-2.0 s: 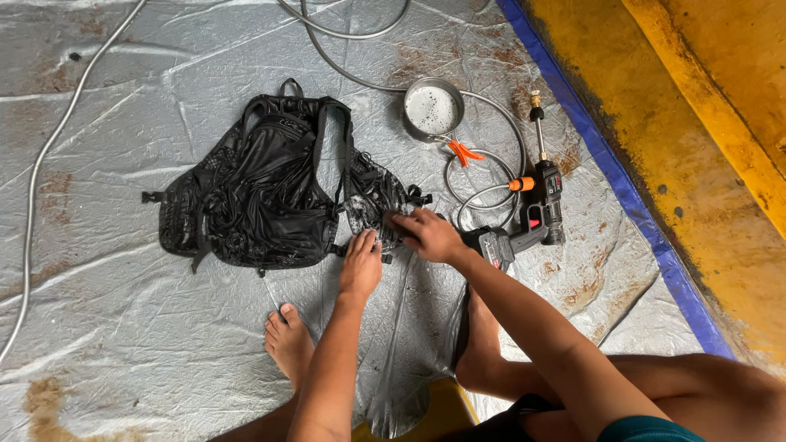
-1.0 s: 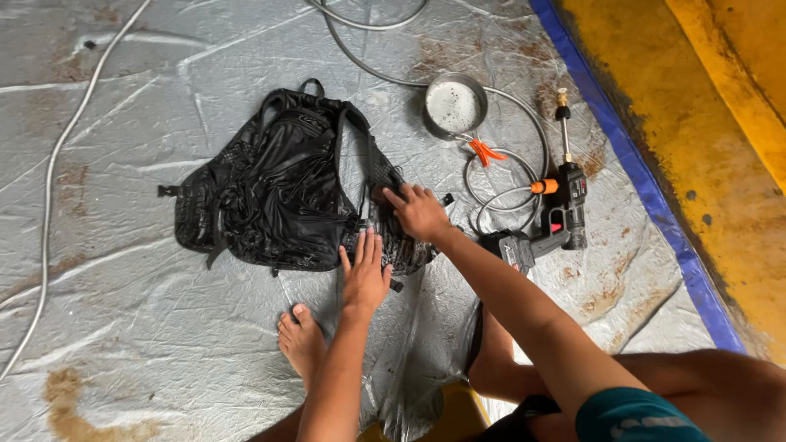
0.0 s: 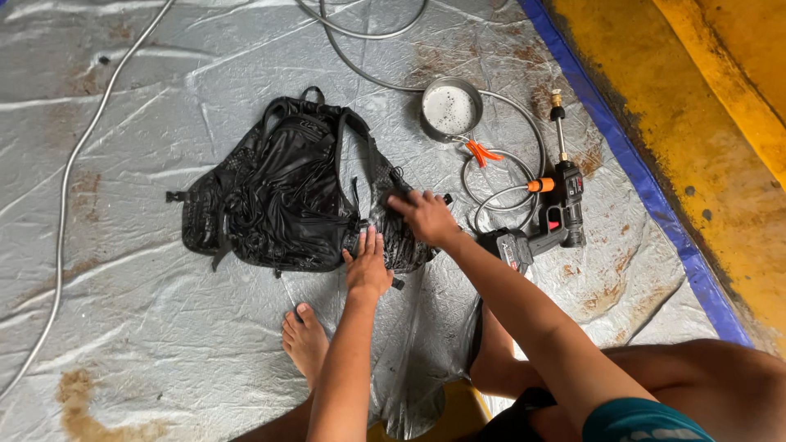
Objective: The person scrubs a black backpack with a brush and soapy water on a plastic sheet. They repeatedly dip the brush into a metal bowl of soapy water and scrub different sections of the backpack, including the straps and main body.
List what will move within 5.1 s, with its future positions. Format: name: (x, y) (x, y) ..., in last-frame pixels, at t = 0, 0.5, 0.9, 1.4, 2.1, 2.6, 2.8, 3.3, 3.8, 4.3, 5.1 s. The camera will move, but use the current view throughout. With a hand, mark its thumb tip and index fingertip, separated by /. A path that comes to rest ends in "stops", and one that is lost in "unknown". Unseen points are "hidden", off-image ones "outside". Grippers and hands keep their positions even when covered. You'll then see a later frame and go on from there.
brown scrub brush: (402, 199) (414, 215) (415, 205) (411, 201) (426, 210) (428, 237) (422, 236) (414, 260) (420, 234) (420, 216) (401, 233)
left hand: (392, 272)/(379, 236) (396, 248)/(390, 221) (394, 253)/(382, 224) (392, 254)/(384, 220) (396, 265)/(383, 219) (392, 262)/(385, 219) (392, 261)/(383, 219) (392, 262)/(385, 219) (391, 261)/(385, 219) (393, 263)/(385, 220) (380, 272)/(366, 229)
right hand: (403, 218)/(387, 200) (416, 226)/(405, 206) (417, 217)/(407, 196) (411, 211)/(401, 190) (427, 218)/(410, 200) (431, 244)/(406, 246) (427, 242)/(400, 243) (426, 270)/(400, 281) (422, 245)/(404, 245) (422, 225)/(406, 217) (408, 241)/(389, 227)

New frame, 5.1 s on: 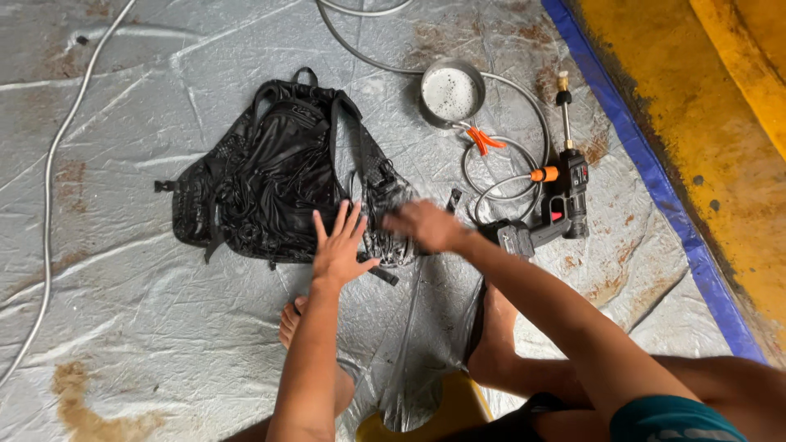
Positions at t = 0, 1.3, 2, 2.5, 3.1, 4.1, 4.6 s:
brown scrub brush: (400, 222) (396, 187) (436, 202) (425, 213) (418, 221) (406, 205) (406, 209)
left hand: (380, 262)/(365, 218) (379, 259)/(365, 215) (410, 237)/(400, 227) (394, 229)/(389, 232) (395, 230)/(392, 226) (373, 230)/(361, 180) (376, 249)/(369, 186)
right hand: (408, 230)/(388, 215) (401, 200)/(383, 184) (431, 213)/(437, 197) (431, 234)/(433, 210) (410, 229)/(406, 220) (399, 215)/(401, 189) (399, 220)/(400, 195)

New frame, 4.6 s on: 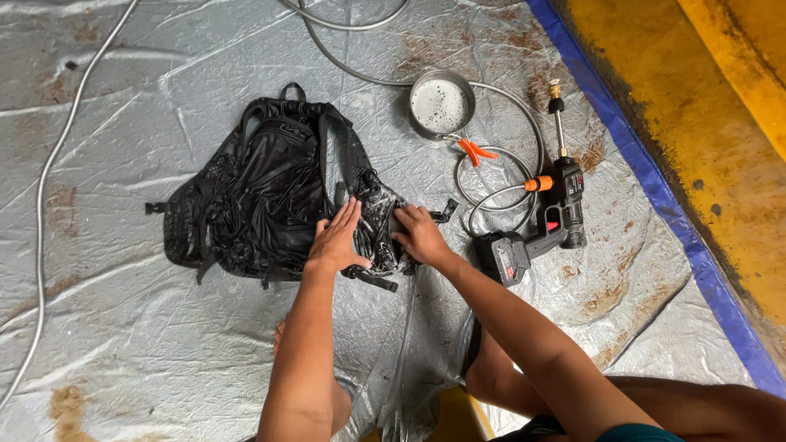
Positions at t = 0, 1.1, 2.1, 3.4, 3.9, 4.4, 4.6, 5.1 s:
brown scrub brush: (399, 225) hidden hidden hidden hidden (417, 216) (409, 184) (364, 172)
left hand: (369, 266)/(360, 203) (366, 279)/(370, 209) (369, 278)/(369, 206) (372, 277)/(370, 205) (372, 279)/(371, 207) (374, 277)/(370, 210) (384, 240)/(364, 203) (362, 204)/(360, 203)
right hand: (392, 236)/(393, 211) (399, 244)/(402, 217) (394, 237)/(390, 209) (399, 220)/(397, 212) (392, 244)/(392, 246) (422, 214)/(428, 217) (415, 182)/(423, 181) (368, 174)/(360, 146)

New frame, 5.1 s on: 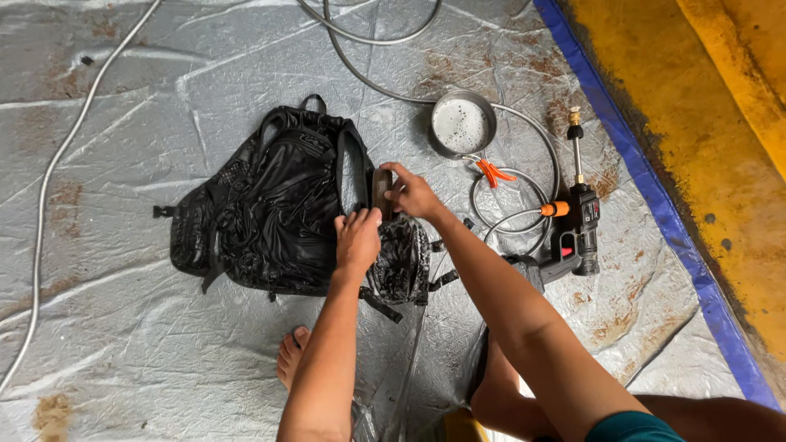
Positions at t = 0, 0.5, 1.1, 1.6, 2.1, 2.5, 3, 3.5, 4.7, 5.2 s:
left hand: (378, 225)/(376, 224) (381, 227)/(381, 226) (381, 243)/(373, 233) (390, 312)/(370, 271) (377, 307)/(367, 280) (374, 307)/(366, 286) (372, 309)/(366, 289) (373, 312)/(369, 284) (374, 308)/(375, 273) (383, 302)/(374, 273)
right hand: (386, 195)/(380, 166) (388, 223)/(379, 206) (376, 216)/(381, 221) (379, 267)/(384, 248) (386, 315)/(376, 259) (378, 305)/(369, 248) (378, 303)/(367, 257) (385, 303)/(381, 259) (401, 307)/(389, 270) (383, 276)/(395, 249)

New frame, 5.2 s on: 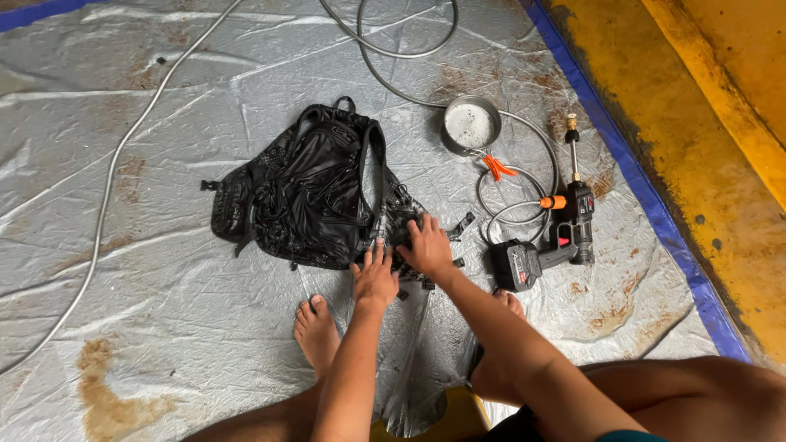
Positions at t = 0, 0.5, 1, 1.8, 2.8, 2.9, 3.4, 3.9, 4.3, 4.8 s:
left hand: (396, 272)/(389, 249) (392, 270)/(390, 249) (391, 271)/(391, 249) (389, 271)/(391, 248) (399, 246)/(401, 215) (398, 250)/(405, 221) (398, 268)/(395, 243) (399, 275)/(397, 246) (396, 280)/(397, 250) (409, 295)/(402, 267)
right hand: (398, 251)/(410, 228) (398, 242)/(407, 209) (406, 234)/(414, 208) (388, 243)/(391, 220) (411, 239)/(412, 241) (414, 238)/(413, 239) (405, 214)/(413, 197) (407, 215)/(412, 196) (410, 236)/(418, 221) (410, 281)/(408, 253)

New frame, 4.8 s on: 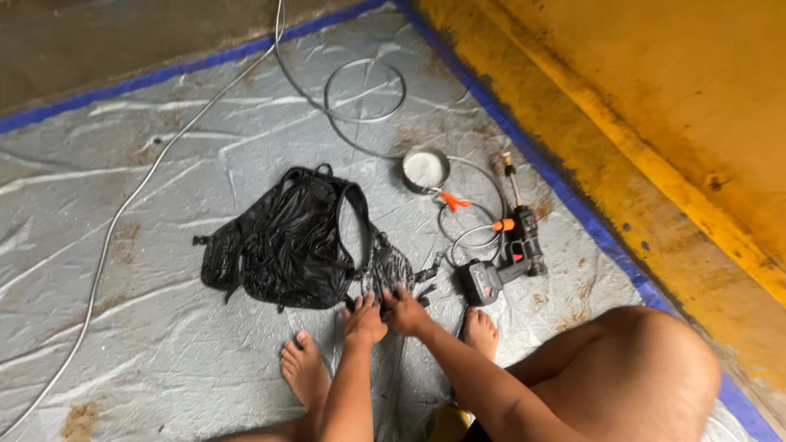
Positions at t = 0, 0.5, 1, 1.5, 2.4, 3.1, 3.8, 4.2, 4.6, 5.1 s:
black backpack: (305, 243) (315, 256) (309, 254) (304, 251) (303, 255) (304, 250) (298, 244) stops
brown scrub brush: hidden hidden hidden hidden hidden hidden (398, 235) (392, 268) (381, 254) (401, 239)
left hand: (386, 325)/(379, 303) (387, 325)/(383, 308) (401, 311)/(386, 295) (394, 293)/(383, 278) (391, 303)/(383, 281) (388, 295)/(383, 280) (388, 285)/(381, 261) (370, 278)/(358, 256) (386, 287)/(379, 269) (373, 281)/(363, 258)
right hand: (386, 313)/(383, 289) (398, 329)/(387, 301) (408, 323)/(401, 301) (402, 316)/(391, 294) (386, 259)/(383, 248) (396, 254)/(397, 257) (411, 231)/(417, 223) (399, 279)/(405, 276) (382, 269)/(385, 254) (400, 254)/(403, 231)

